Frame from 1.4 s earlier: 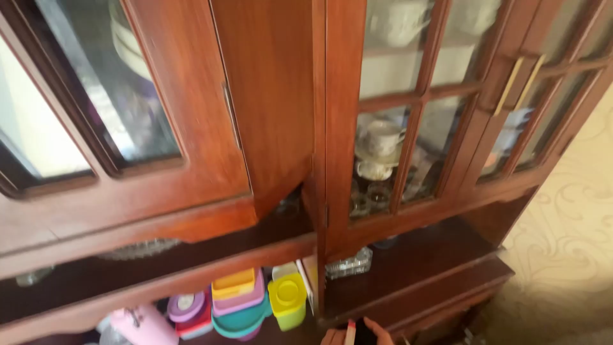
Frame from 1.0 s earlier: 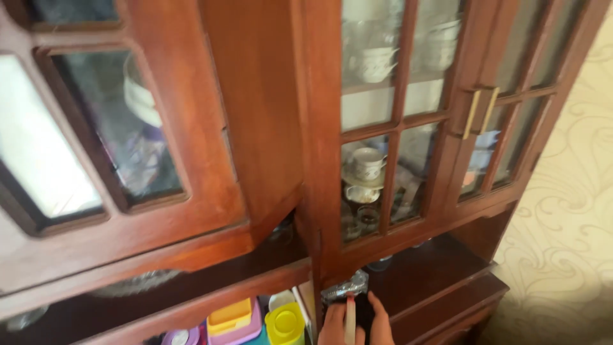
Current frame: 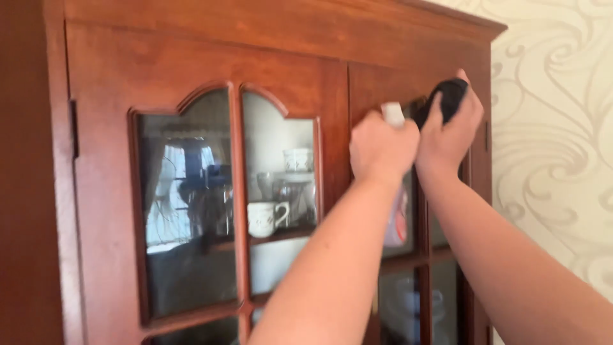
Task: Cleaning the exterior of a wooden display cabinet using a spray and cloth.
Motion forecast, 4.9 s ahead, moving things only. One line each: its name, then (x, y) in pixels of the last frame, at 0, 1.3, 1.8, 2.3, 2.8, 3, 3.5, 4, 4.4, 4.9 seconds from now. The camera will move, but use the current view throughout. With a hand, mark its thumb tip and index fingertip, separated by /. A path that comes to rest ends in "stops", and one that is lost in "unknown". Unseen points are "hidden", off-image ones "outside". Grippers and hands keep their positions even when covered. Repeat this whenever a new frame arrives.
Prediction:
clear spray bottle with red label: (397, 211) (449, 204) (472, 221) (478, 222) (480, 229) (483, 230) (479, 231) (479, 236) (471, 226) (339, 148)
black cloth: (443, 101) (468, 130) (497, 136) (499, 148) (495, 138) (492, 138) (500, 141) (501, 142) (502, 149) (369, 67)
left hand: (403, 120)/(387, 122) (468, 135)/(457, 132) (496, 152)/(489, 153) (492, 156)/(484, 153) (494, 164)/(486, 164) (496, 163)/(490, 165) (495, 169)/(489, 170) (497, 176)/(492, 176) (477, 151)/(470, 151) (357, 65)/(330, 74)
right hand: (442, 94)/(463, 75) (501, 117)/(467, 120) (531, 121)/(499, 123) (526, 124)/(507, 122) (519, 114)/(501, 116) (515, 115)/(496, 117) (524, 116)/(503, 117) (527, 114)/(505, 115) (540, 123)/(530, 129) (351, 108)/(351, 84)

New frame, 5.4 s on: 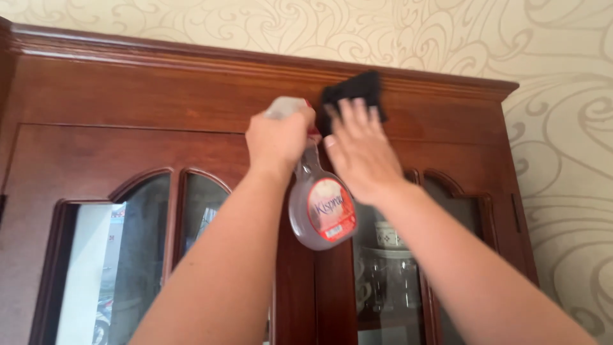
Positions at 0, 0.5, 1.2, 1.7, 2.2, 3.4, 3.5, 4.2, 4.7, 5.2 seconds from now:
clear spray bottle with red label: (319, 196) (308, 189) (314, 200) (322, 194) (301, 186) outside outside hidden hidden hidden
black cloth: (352, 98) (383, 92) (351, 107) (361, 92) (346, 75) (252, 222) (202, 257) hidden hidden hidden
left hand: (308, 115)/(306, 115) (308, 108)/(310, 111) (312, 109)/(299, 116) (316, 105)/(303, 109) (293, 93)/(272, 81) (234, 232)/(207, 204) (188, 260)/(158, 224) unknown
right hand: (336, 139)/(345, 110) (354, 125)/(366, 105) (340, 148)/(350, 116) (342, 133)/(355, 103) (319, 118)/(317, 93) (262, 240)/(246, 204) (218, 283)/(197, 242) unknown

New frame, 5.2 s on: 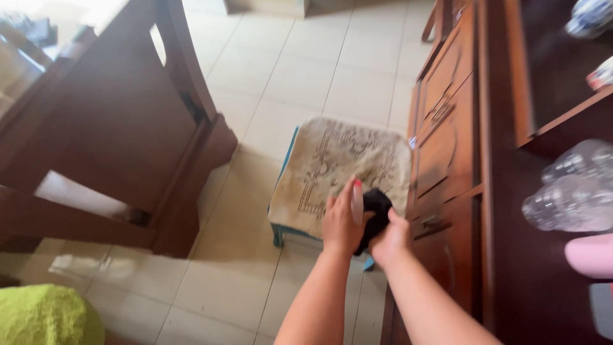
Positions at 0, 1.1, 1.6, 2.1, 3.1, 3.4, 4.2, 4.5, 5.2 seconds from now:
clear spray bottle with red label: (357, 203) (321, 194) hidden hidden hidden hidden hidden hidden hidden
black cloth: (374, 216) (392, 221) outside hidden hidden hidden hidden hidden hidden
left hand: (372, 215)/(353, 177) (377, 210)/(367, 194) outside unknown
right hand: (390, 207)/(374, 198) (412, 213)/(391, 207) unknown

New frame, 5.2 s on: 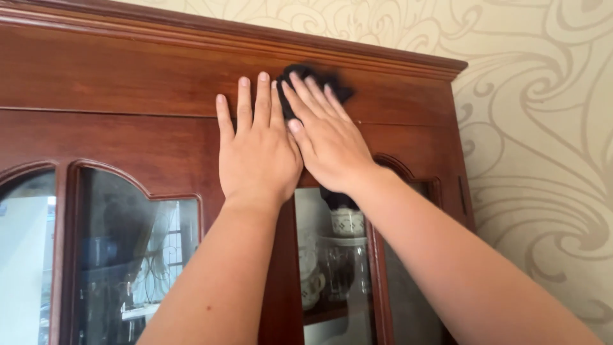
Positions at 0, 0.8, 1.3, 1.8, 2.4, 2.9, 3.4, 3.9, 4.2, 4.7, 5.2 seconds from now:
black cloth: (316, 96) (436, 132) (443, 128) (442, 135) (396, 98) (360, 109) (281, 139) (286, 242) (319, 171) (294, 224) (288, 292)
left hand: (289, 121)/(273, 79) (291, 127)/(276, 84) (292, 131)/(278, 89) (294, 129)/(279, 86) (291, 124)/(276, 81) (293, 125)/(280, 83) (235, 136)/(232, 87) (225, 141)/(220, 94) (225, 149)/(221, 102) (231, 160)/(211, 116) (231, 222)/(212, 171)
right hand: (299, 118)/(297, 82) (408, 121)/(427, 92) (428, 103)/(443, 87) (422, 109)/(438, 90) (384, 109)/(390, 92) (346, 145)/(353, 133) (283, 177)/(280, 140) (279, 269)/(264, 235) (293, 191)/(300, 150) (261, 231)/(269, 182) (262, 297)/(272, 246)

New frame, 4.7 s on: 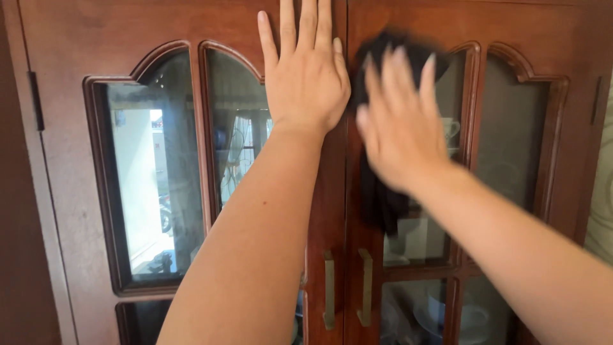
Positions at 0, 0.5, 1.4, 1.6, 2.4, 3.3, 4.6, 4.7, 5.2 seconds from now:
black cloth: (391, 110) (376, 172) (364, 165) (377, 172) (401, 172) (415, 167) (405, 142) (417, 142) (434, 152)
left hand: (337, 41)/outside (334, 103)/(320, 51) (314, 163)/(326, 102) (314, 155)/(322, 97) (355, 130)/(347, 82) (358, 130)/(348, 82) (371, 118)/(361, 69) (371, 122)/(360, 72) (374, 111)/(365, 62)
right hand: (358, 114)/(371, 66) (354, 172)/(365, 132) (344, 202)/(344, 164) (354, 181)/(363, 140) (383, 164)/(395, 135) (384, 177)/(397, 143) (392, 133)/(401, 86) (411, 126)/(423, 84) (424, 129)/(445, 98)

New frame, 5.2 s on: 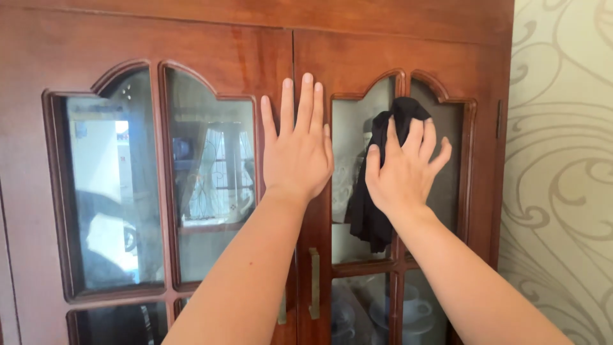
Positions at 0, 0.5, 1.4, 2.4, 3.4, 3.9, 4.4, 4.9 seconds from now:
black cloth: (383, 168) (360, 169) (395, 153) (338, 107) (375, 215) (384, 210) (388, 103) (380, 58)
left hand: (326, 130)/(316, 85) (328, 134)/(317, 90) (327, 135)/(317, 90) (317, 49)/(301, 6) unknown
right hand: (373, 147)/(390, 119) (347, 166)/(346, 132) (379, 132)/(394, 95) (338, 72)/(343, 30) (364, 231)/(364, 178) (378, 218)/(375, 179) (377, 99)/(389, 56) (364, 51)/(382, 20)

